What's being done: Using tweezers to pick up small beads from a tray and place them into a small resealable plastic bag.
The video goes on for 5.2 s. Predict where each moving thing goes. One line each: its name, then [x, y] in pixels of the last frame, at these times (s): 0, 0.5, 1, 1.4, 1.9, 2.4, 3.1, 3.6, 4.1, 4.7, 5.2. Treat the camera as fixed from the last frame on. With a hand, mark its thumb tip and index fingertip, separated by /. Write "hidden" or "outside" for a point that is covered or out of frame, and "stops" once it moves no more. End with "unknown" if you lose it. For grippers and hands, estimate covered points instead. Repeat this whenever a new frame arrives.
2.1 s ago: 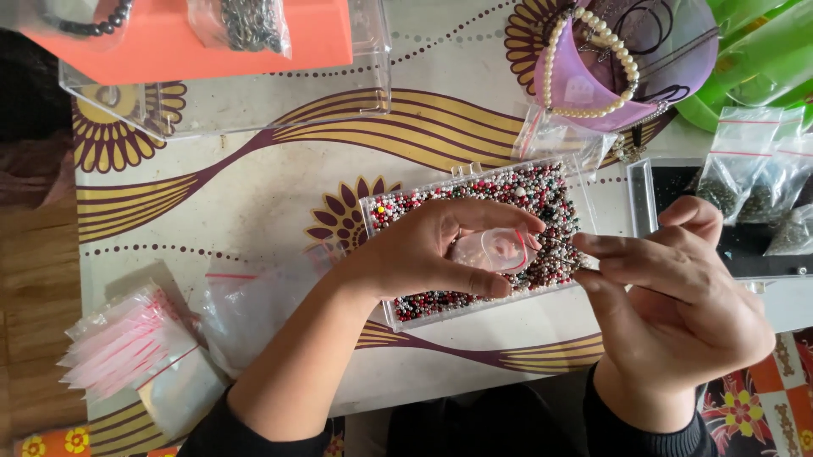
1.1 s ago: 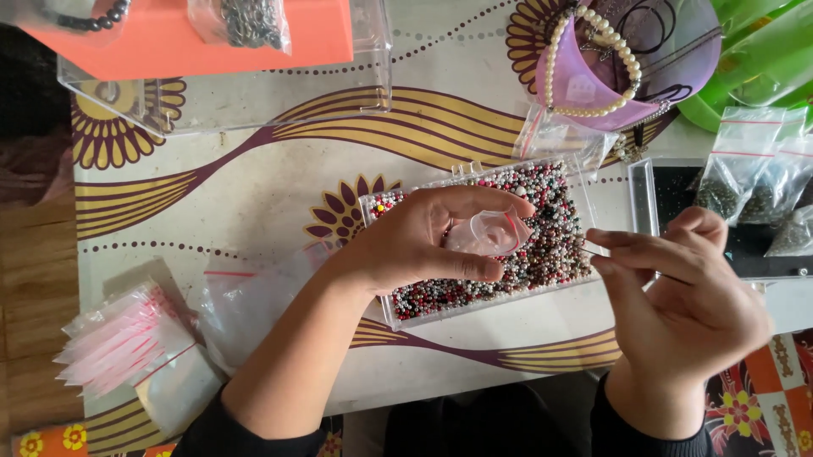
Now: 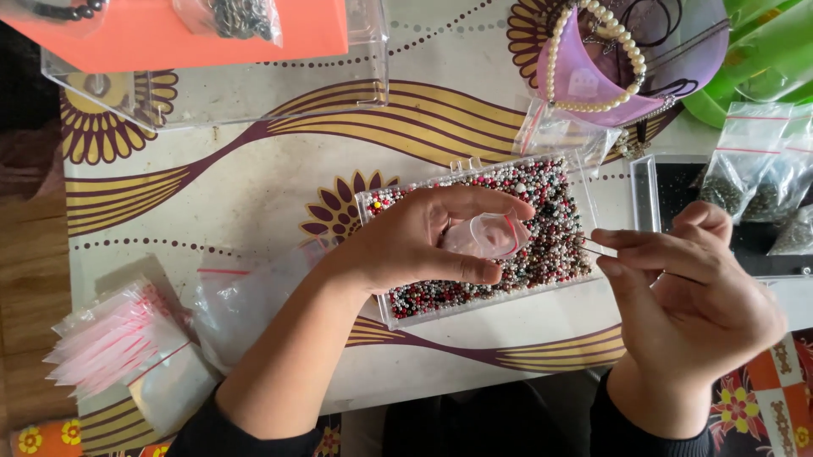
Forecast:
metal tweezers: [605, 250] [559, 258] [585, 252] [549, 256] [593, 256] [533, 284] [590, 265] [531, 290] [621, 267] [560, 264] [579, 259]
right hand: [602, 238]/[627, 263] [534, 255]/[541, 253] [575, 239]/[585, 257] [529, 248]/[532, 251] [597, 240]/[612, 268] [521, 281]/[528, 284] [593, 254]/[605, 278] [514, 287]/[517, 289] [630, 266]/[655, 287] [543, 261]/[549, 260] [562, 255]/[571, 258]

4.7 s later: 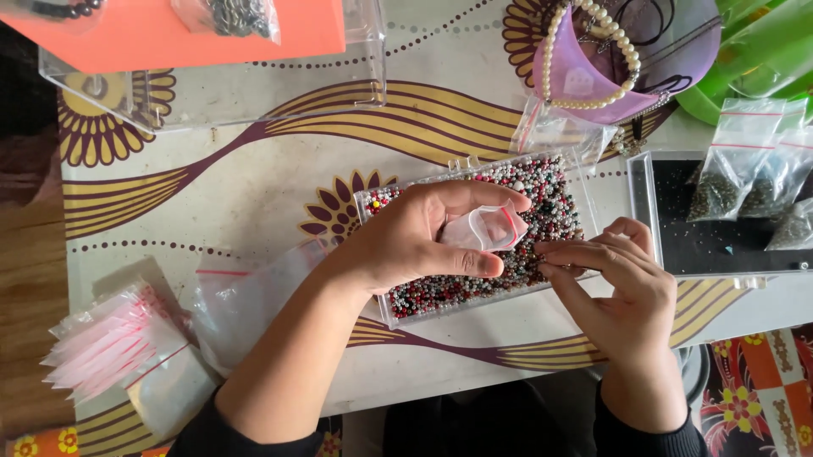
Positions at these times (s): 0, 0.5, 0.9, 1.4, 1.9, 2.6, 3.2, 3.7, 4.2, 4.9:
metal tweezers: [559, 261] [577, 256] [603, 249] [549, 264] [610, 236] [583, 267] [587, 260] [599, 265] [592, 270] [616, 228]
right hand: [542, 259]/[548, 258] [561, 252]/[570, 255] [595, 241]/[616, 258] [529, 259]/[532, 259] [613, 229]/[638, 256] [569, 259]/[571, 268] [577, 249]/[579, 259] [577, 255]/[586, 259] [570, 258]/[571, 261] [594, 229]/[614, 216]

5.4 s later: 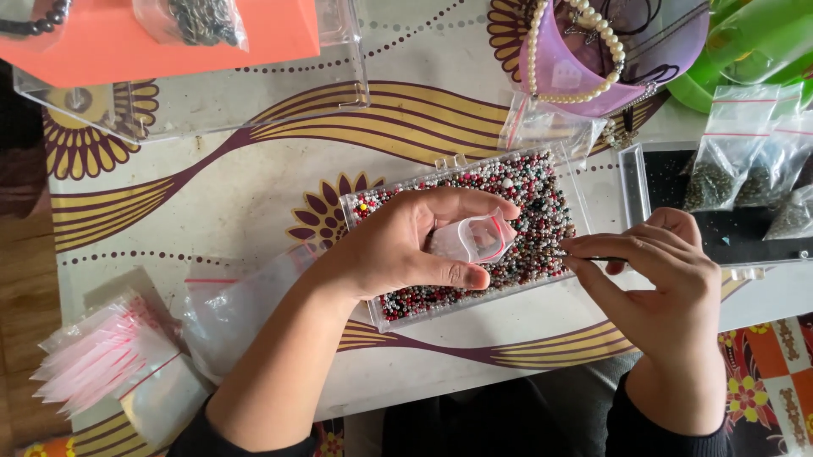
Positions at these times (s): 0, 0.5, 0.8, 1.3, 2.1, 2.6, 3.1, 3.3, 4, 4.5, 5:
small clear zip bag with red seal: [473, 239] [480, 250] [485, 251] [495, 255] [493, 261] [508, 270] [492, 231] [482, 216] [486, 230] stops
metal tweezers: [597, 258] [608, 262] [617, 243] [611, 252] [604, 257] [639, 267] [612, 246] [575, 255] [589, 251] [606, 265] [542, 279]
left hand: [486, 284]/[512, 215] [495, 298]/[521, 233] [499, 299]/[527, 231] [503, 301]/[528, 233] [503, 309]/[530, 239] [528, 319]/[550, 246] [510, 277]/[519, 193] [503, 263]/[507, 175] [515, 274]/[522, 191] stops
right hand: [570, 251]/[572, 252] [623, 268]/[645, 281] [644, 244]/[645, 246] [601, 254]/[597, 249] [596, 260]/[593, 258] [673, 287]/[681, 291] [629, 251]/[639, 256] [568, 262]/[587, 263] [583, 252]/[614, 259] [596, 262]/[632, 270] [532, 282]/[539, 276]

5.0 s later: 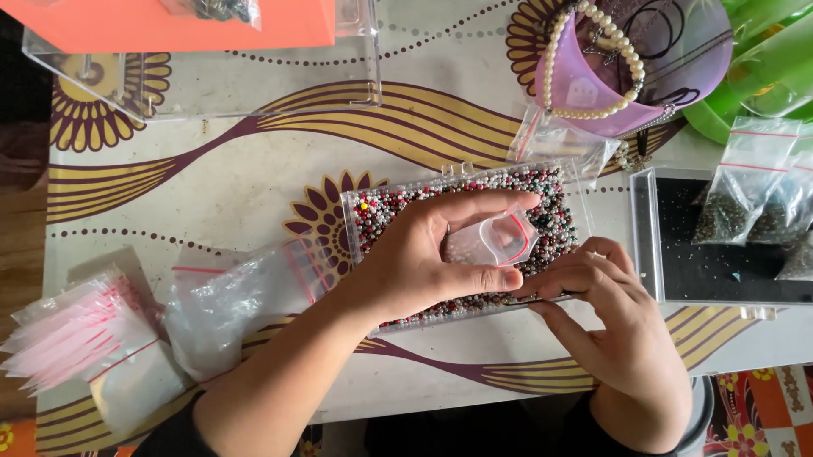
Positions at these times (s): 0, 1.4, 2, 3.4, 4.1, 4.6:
metal tweezers: [546, 298] [596, 260] [633, 257] [602, 235] [599, 232] [596, 229]
left hand: [517, 286]/[533, 202] [518, 294]/[539, 213] [520, 305]/[542, 217] [520, 293]/[540, 210] stops
right hand: [535, 300]/[544, 295] [574, 259]/[586, 261] [649, 254]/[706, 298] [595, 232]/[589, 238] [595, 228]/[584, 233] [594, 230]/[582, 235]

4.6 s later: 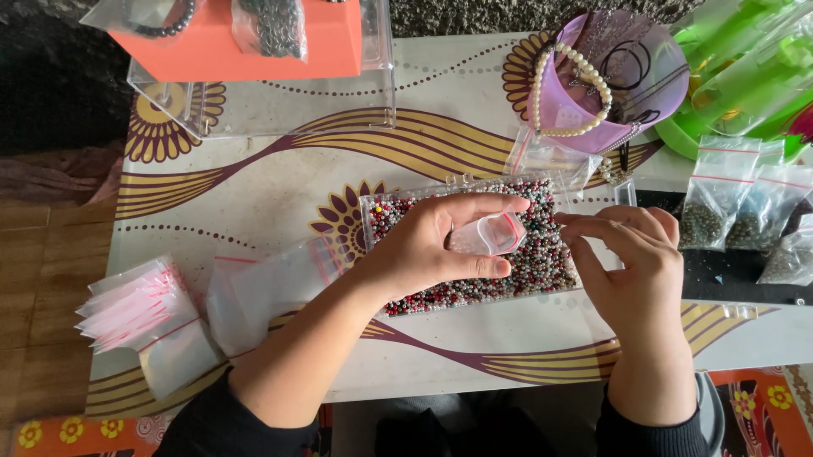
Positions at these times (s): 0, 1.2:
metal tweezers: [578, 230] [587, 211]
right hand: [577, 231]/[565, 236] [570, 209]/[570, 213]

